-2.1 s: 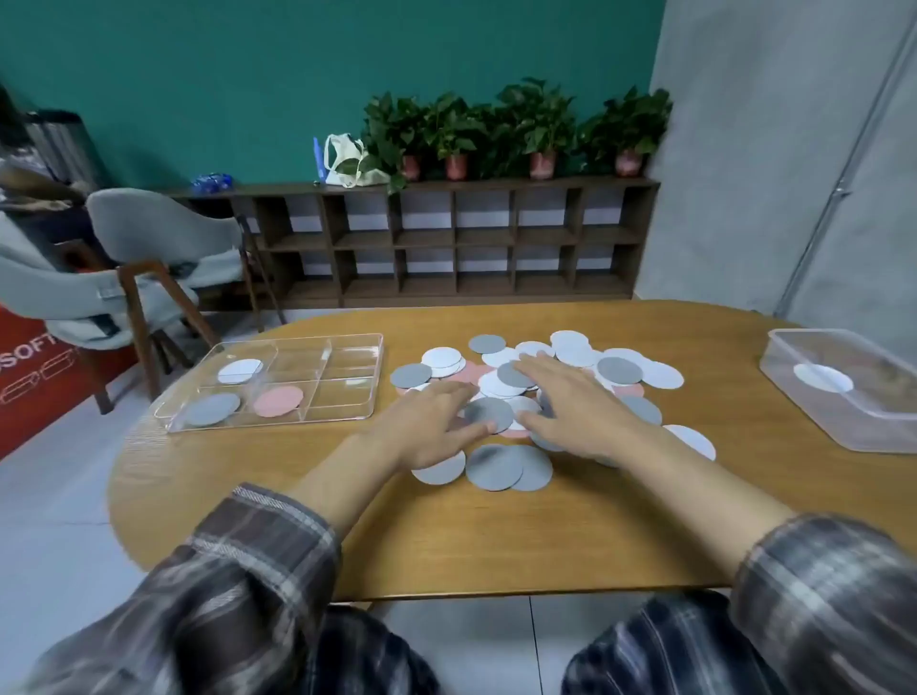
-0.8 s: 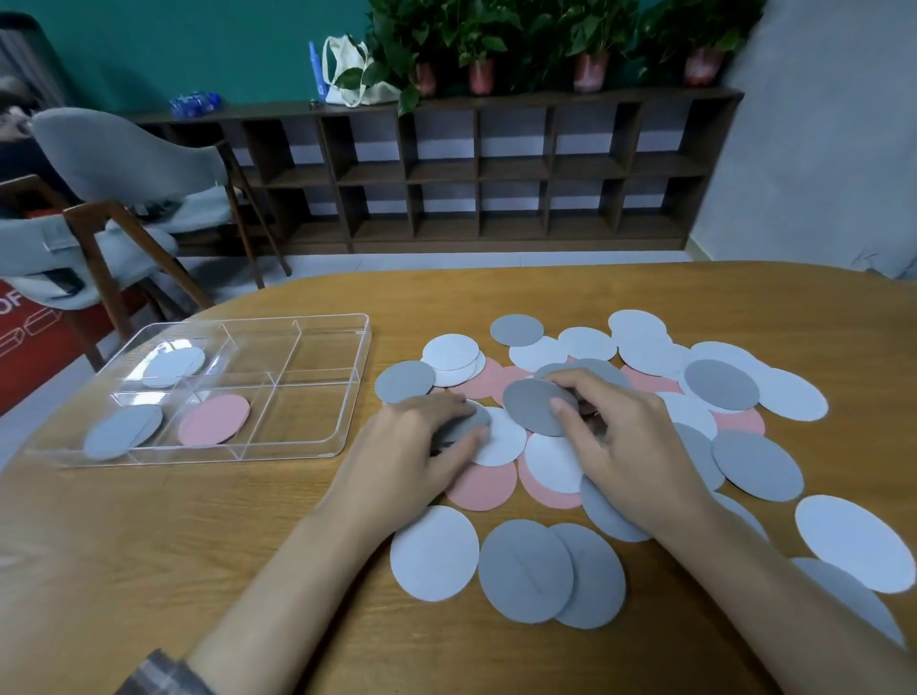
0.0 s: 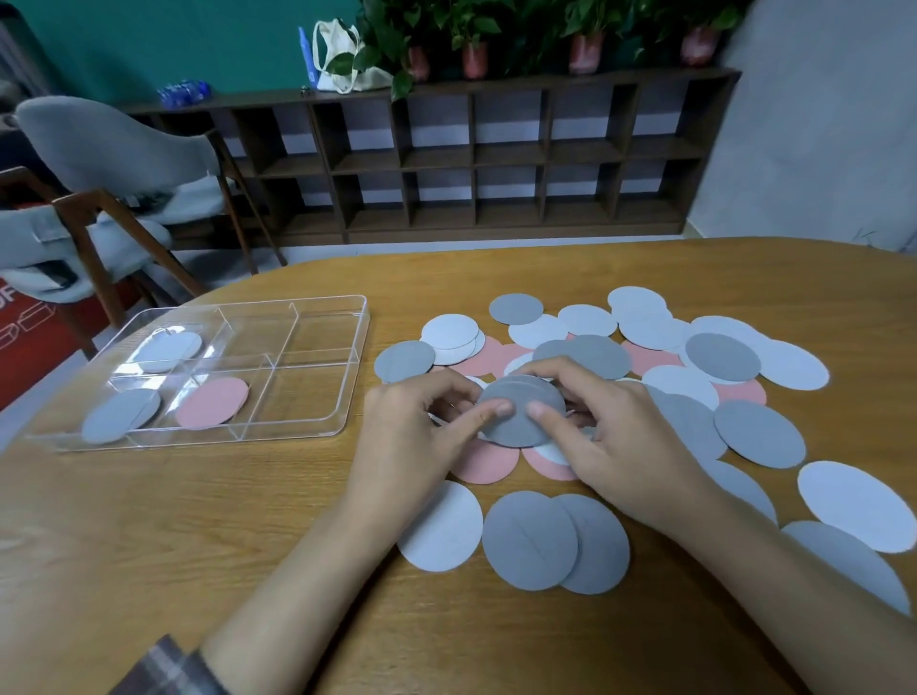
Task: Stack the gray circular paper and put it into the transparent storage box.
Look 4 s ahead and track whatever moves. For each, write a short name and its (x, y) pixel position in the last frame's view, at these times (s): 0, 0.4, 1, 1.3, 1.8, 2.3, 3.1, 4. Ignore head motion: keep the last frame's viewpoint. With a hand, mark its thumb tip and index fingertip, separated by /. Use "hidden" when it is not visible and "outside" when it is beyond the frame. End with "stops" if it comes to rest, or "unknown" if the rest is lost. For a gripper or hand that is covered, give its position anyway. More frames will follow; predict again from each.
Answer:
gray paper circle stack: (524, 408) (548, 396) (540, 405) (526, 411) (553, 388) (549, 393) (540, 403) (549, 400)
gray paper circle: (530, 540) (527, 541) (518, 428) (522, 412) hidden hidden hidden hidden
gray paper circle: (587, 543) (587, 543) (587, 543) (587, 543) (580, 543) (554, 509) hidden hidden
gray paper circle: (404, 361) (404, 361) (404, 361) (404, 361) (404, 361) (404, 361) (404, 360) (430, 378)
left hand: (508, 405)/(489, 412) (559, 530)/(532, 477) (502, 418)/(484, 409) (496, 407)/(479, 398) (579, 555)/(565, 478) (539, 482)/(531, 466) (465, 395)/(444, 352) (447, 394)/(436, 367)
right hand: (537, 404)/(520, 384) (565, 387)/(545, 373) (559, 388)/(526, 369) (538, 402)/(513, 381) (578, 384)/(545, 360) (574, 384)/(538, 355) (559, 394)/(532, 373) (565, 392)/(542, 368)

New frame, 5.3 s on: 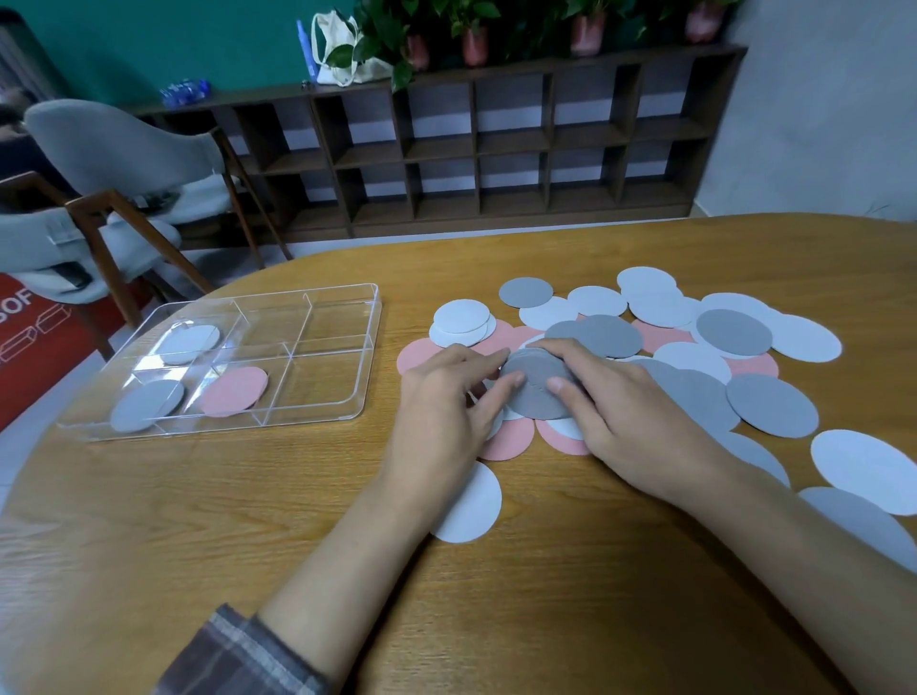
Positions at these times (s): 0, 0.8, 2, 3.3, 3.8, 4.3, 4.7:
gray paper circle stack: (540, 383) (708, 355) (690, 382) (687, 387) (795, 335) (802, 335) (760, 347)
gray paper circle: hidden (656, 445) (694, 384) hidden hidden hidden hidden
gray paper circle: (748, 464) (748, 464) (748, 464) (684, 396) hidden hidden hidden
gray paper circle: (860, 530) (860, 530) (860, 530) (860, 530) (860, 530) (820, 507) (747, 402)
left hand: (514, 375)/(518, 352) (692, 484)/(665, 391) (672, 395)/(659, 353) (652, 392)/(647, 372) (787, 506)/(762, 455) (831, 533)/(806, 460) (716, 394)/(713, 389)
right hand: (553, 379)/(530, 356) (728, 346)/(707, 339) (705, 381)/(683, 365) (715, 377)/(675, 337) (820, 327)/(792, 302) (830, 328)/(804, 304) (793, 337)/(761, 302)

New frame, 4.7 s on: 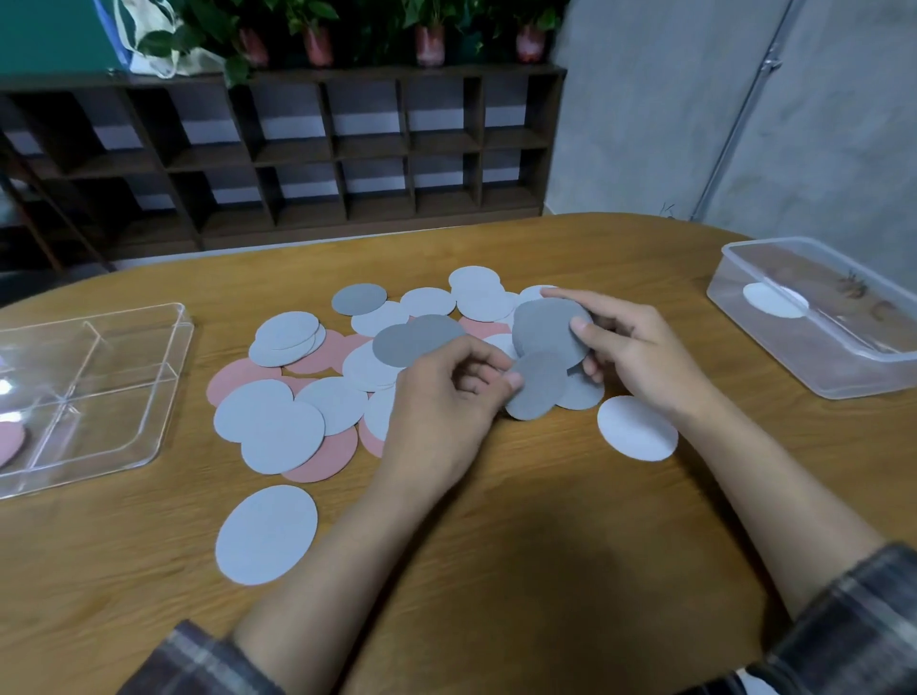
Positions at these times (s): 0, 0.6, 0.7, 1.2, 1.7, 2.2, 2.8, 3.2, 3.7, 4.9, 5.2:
gray paper circle stack: (552, 332) (541, 338) (563, 322) (558, 328) (528, 350) (514, 363) (549, 332) (535, 342) (514, 361) (545, 335) (517, 358)
gray paper circle: (479, 373) (484, 374) (487, 376) (494, 397) (513, 364) hidden hidden hidden hidden hidden hidden
gray paper circle: (515, 390) (515, 390) (515, 390) (515, 390) (515, 390) (515, 390) (515, 380) (506, 367) (509, 366) hidden hidden
gray paper circle: (575, 385) (575, 385) (575, 385) (575, 385) (575, 385) (575, 385) (575, 385) (575, 385) (575, 385) (527, 372) (510, 367)
left hand: (515, 380)/(510, 376) (513, 375)/(490, 352) (528, 397)/(502, 355) (522, 396)/(511, 389) (492, 364)/(485, 345) (499, 367)/(476, 357) (520, 388)/(514, 389) (484, 359)/(486, 354) (494, 360)/(481, 346) (503, 365)/(491, 376) (493, 370)/(481, 324)
right hand: (575, 321)/(547, 292) (555, 334)/(532, 308) (576, 320)/(555, 295) (572, 325)/(552, 301) (552, 339)/(519, 310) (529, 360)/(505, 336) (562, 328)/(540, 305) (552, 334)/(522, 309) (527, 356)/(507, 333) (558, 328)/(540, 307) (544, 340)/(511, 326)

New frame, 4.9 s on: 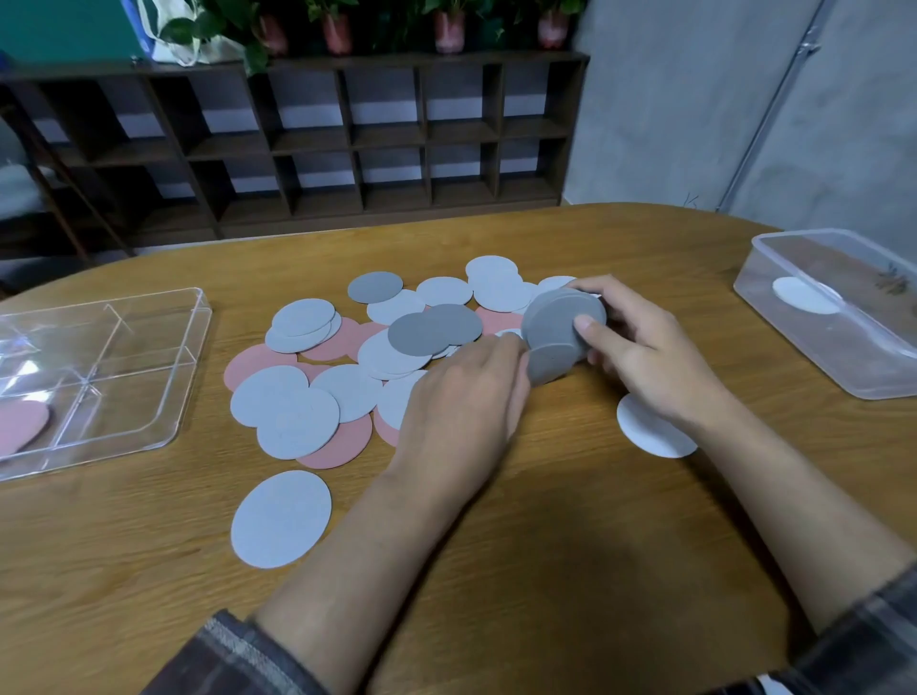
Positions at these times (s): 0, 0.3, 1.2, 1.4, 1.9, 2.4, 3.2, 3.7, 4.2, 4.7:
gray paper circle stack: (565, 325) (535, 349) (625, 292) (631, 288) (616, 292) (573, 310) (519, 343) (523, 346) (526, 341) (545, 328)
gray paper circle: (546, 363) (528, 357) hidden hidden hidden hidden hidden hidden hidden hidden
gray paper circle: (561, 308) (561, 308) (561, 308) (568, 312) (565, 336) (535, 354) (516, 347) hidden hidden hidden
left hand: (521, 356)/(509, 367) (511, 360)/(499, 313) (574, 350)/(562, 307) (576, 339)/(563, 311) (551, 318)/(543, 342) (509, 353)/(512, 361) (495, 351)/(500, 323) (496, 347)/(498, 329) (502, 344)/(493, 322) (442, 349)/(429, 340)
right hand: (579, 319)/(561, 296) (564, 331)/(530, 316) (629, 297)/(633, 271) (634, 293)/(642, 266) (618, 296)/(624, 265) (582, 317)/(571, 272) (550, 329)/(525, 289) (536, 350)/(520, 316) (540, 346)/(528, 324) (558, 330)/(545, 311)

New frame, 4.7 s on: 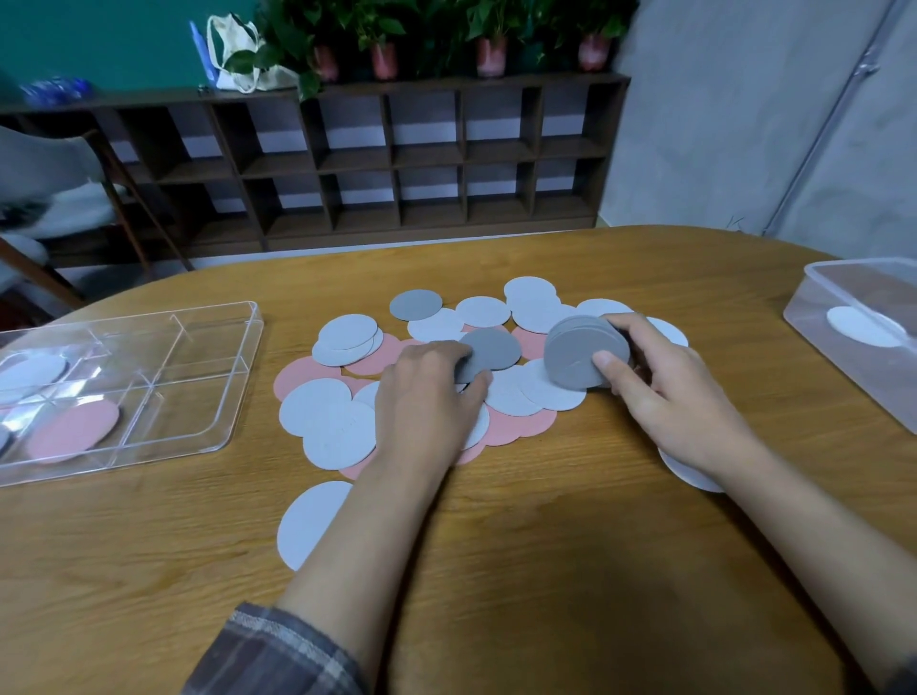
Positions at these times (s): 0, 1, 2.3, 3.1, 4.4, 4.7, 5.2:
gray paper circle stack: (586, 353) (587, 351) (560, 371) (580, 352) (552, 360) stops
gray paper circle: (457, 364) (496, 387) hidden hidden hidden hidden hidden
gray paper circle: (490, 348) (522, 378) hidden (505, 369) hidden hidden hidden
left hand: (481, 369)/(469, 359) (531, 392)/(517, 372) (544, 377)/(537, 350) (495, 341)/(500, 356) (541, 355)/(517, 358) (449, 316)/(452, 325) (427, 312)/(420, 305)
right hand: (600, 355)/(587, 336) (601, 354)/(588, 334) (575, 368)/(563, 312) (599, 354)/(583, 329) (571, 360)/(560, 305) (577, 359)/(559, 315) (575, 359)/(556, 320)

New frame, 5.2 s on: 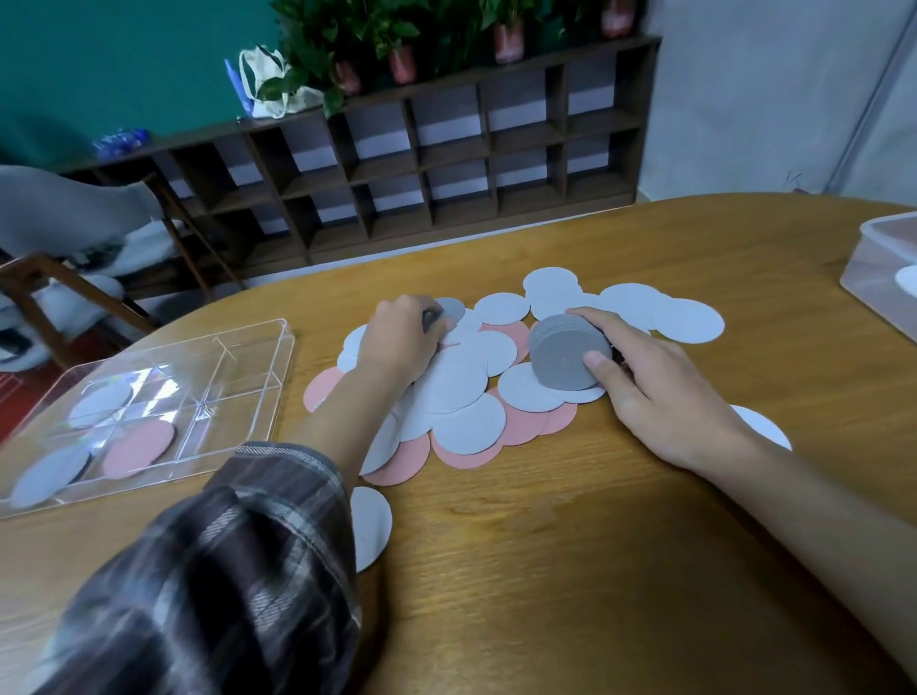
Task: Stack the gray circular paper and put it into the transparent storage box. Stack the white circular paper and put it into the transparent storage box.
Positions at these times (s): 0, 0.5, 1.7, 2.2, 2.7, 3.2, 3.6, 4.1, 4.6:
gray paper circle stack: (569, 353) (571, 352) (542, 374) (550, 384) (408, 421) (74, 452) outside (8, 462) (13, 468)
gray paper circle: (441, 314) (462, 319) hidden hidden hidden hidden hidden hidden hidden
left hand: (443, 315)/(437, 308) (433, 288)/(440, 300) (513, 378)/(508, 373) (522, 397)/(518, 370) (386, 426)/(372, 400) (59, 461)/(38, 446) outside outside outside
right hand: (589, 352)/(567, 314) (593, 351)/(573, 304) (562, 377)/(562, 306) (572, 388)/(556, 357) (442, 421)/(424, 388) (108, 440)/(105, 408) (9, 439)/(8, 414) (25, 448)/(58, 456) (25, 432)/(40, 411)

